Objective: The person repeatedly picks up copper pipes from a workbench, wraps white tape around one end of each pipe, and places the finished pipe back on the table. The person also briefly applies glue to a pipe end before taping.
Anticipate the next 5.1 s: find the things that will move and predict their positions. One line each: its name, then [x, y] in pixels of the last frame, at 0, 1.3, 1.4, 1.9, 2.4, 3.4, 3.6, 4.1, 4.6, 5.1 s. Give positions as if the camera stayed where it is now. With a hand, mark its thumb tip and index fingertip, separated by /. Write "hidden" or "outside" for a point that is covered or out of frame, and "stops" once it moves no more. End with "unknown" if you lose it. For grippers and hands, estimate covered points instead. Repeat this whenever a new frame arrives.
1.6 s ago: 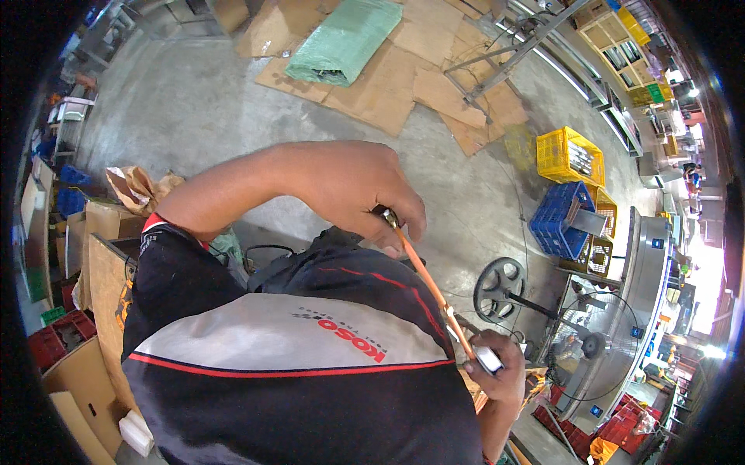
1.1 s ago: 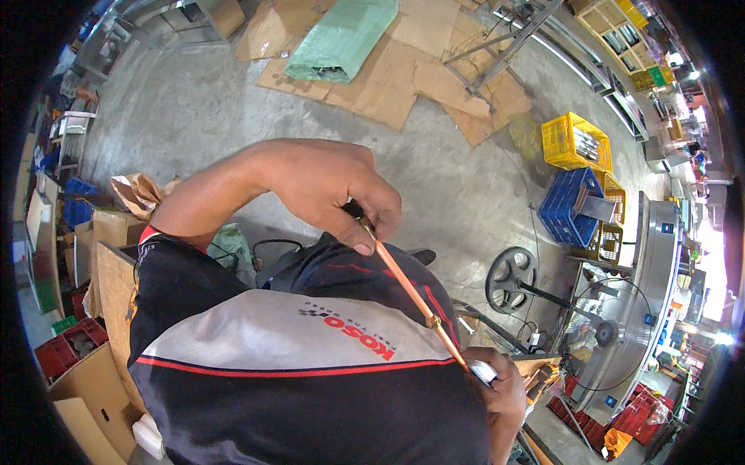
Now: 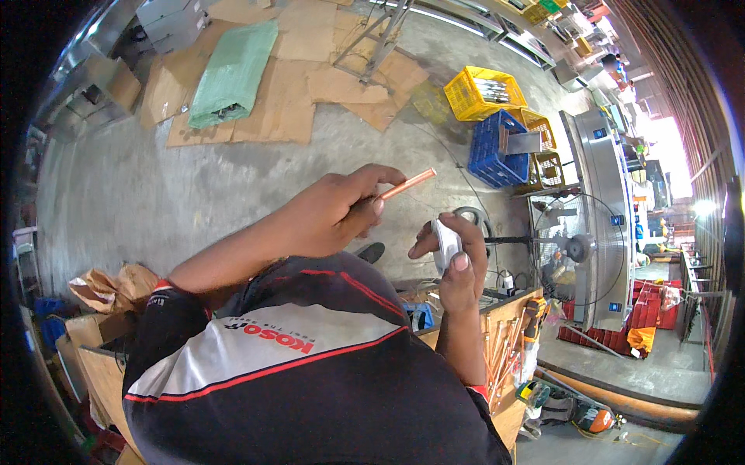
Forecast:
copper pipe with brass fittings: [398, 188] [273, 205] [271, 212] [287, 205] [278, 209] [240, 238] [243, 238] [278, 220] [248, 224] [378, 205]
white thread seal tape roll: [447, 245] [412, 241] [407, 242] [413, 228] [408, 223] [404, 258] [401, 254] [424, 229] [407, 261] [402, 265]
left hand: [381, 210]/[397, 190] [401, 222]/[398, 217] [404, 219]/[401, 214] [407, 222]/[405, 202] [393, 245]/[408, 200] [398, 227]/[402, 219] [400, 238]/[405, 232] [395, 251]/[399, 220] [391, 208]/[384, 190] [396, 224]/[412, 206]
right hand: [460, 262]/[438, 211] [401, 260]/[422, 199] [400, 264]/[419, 202] [406, 253]/[425, 196] [406, 251]/[413, 202] [400, 277]/[401, 258] [398, 273]/[396, 258] [420, 274]/[414, 221] [400, 278]/[390, 257] [396, 282]/[391, 269]

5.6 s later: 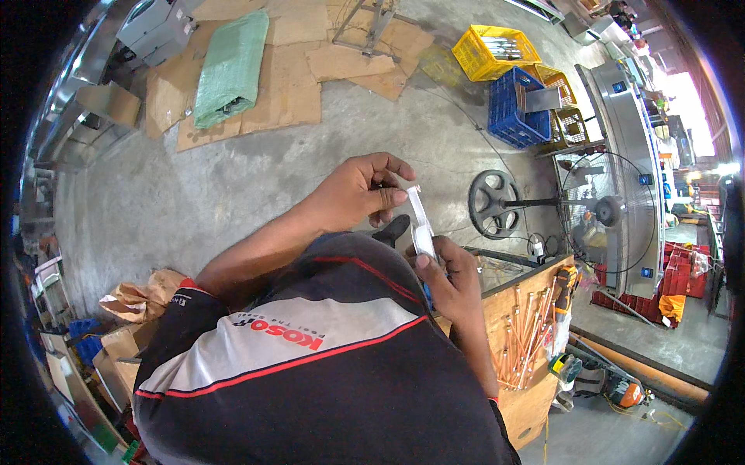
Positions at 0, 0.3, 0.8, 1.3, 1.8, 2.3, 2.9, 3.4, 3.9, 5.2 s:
copper pipe with brass fittings: [403, 192] [414, 218] [293, 224] [285, 230] [297, 216] [274, 233] [402, 205] [262, 223] [254, 233] hidden
white thread seal tape roll: [424, 244] [429, 226] [426, 217] [423, 209] [431, 208] [404, 235] [417, 228] [414, 215] [419, 203] [412, 178]
left hand: [404, 198]/[411, 182] [413, 221]/[416, 212] [403, 235]/[412, 226] [405, 232]/[411, 221] [402, 234]/[398, 214] [400, 213]/[401, 202] [400, 211]/[406, 204] [399, 237]/[398, 208] [396, 225]/[394, 193] [397, 203]/[400, 153]
right hand: [418, 257]/[419, 252] [421, 243]/[430, 235] [419, 239]/[425, 229] [422, 239]/[422, 219] [422, 252]/[419, 206] [395, 270]/[400, 243] [409, 260]/[422, 243] [408, 248]/[412, 220] [403, 233]/[406, 203] [406, 213]/[403, 173]

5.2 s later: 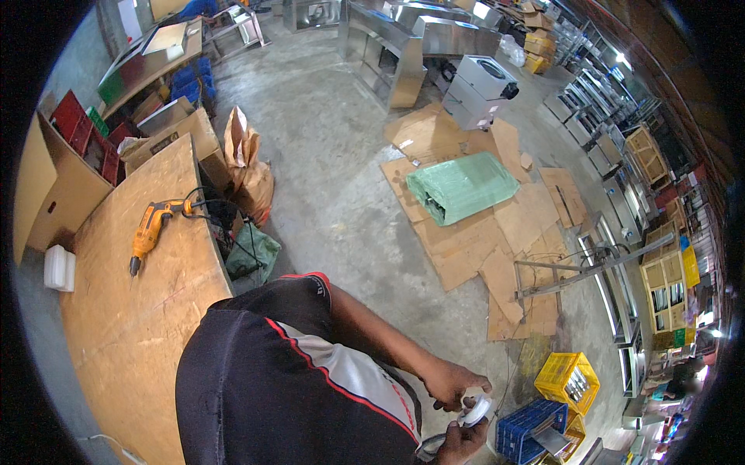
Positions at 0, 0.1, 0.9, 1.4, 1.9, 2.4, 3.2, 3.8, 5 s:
copper pipe with brass fittings: hidden hidden [399, 324] [402, 325] [405, 325] [408, 326] [395, 322] [459, 416] outside
white thread seal tape roll: [475, 410] [468, 411] [470, 418] [466, 426] [455, 417] [461, 420] [467, 428] [460, 430] hidden
left hand: [455, 411]/[486, 394] [456, 403]/[483, 390] [445, 421]/[480, 407] [451, 403]/[454, 404] [450, 407]/[455, 404] [434, 417]/[459, 411] [452, 407]/[465, 406] [458, 420]/[458, 413] outside
right hand: [450, 420]/[474, 403] [451, 420]/[473, 403] [445, 428]/[463, 414] [435, 433]/[453, 430] [435, 426]/[448, 415] [455, 418]/[450, 413] [446, 436]/[452, 428] [448, 426]/[459, 421] outside

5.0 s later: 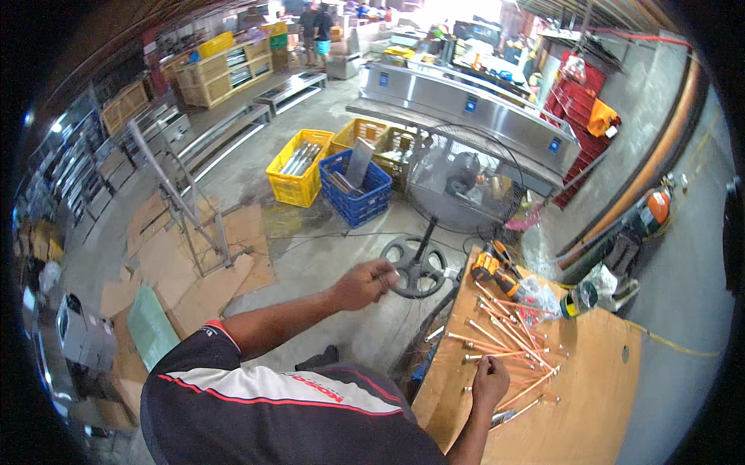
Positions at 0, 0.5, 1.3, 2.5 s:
copper pipe with brass fittings: [392, 274] [383, 283] [452, 290] [421, 347]
left hand: [398, 277]/[393, 282] [395, 199]/[402, 212] [416, 359]/[416, 354] [403, 338]/[409, 319]
right hand: [483, 358]/[485, 355] [470, 378]/[494, 374] [430, 330]/[421, 327] [438, 368]/[426, 371]

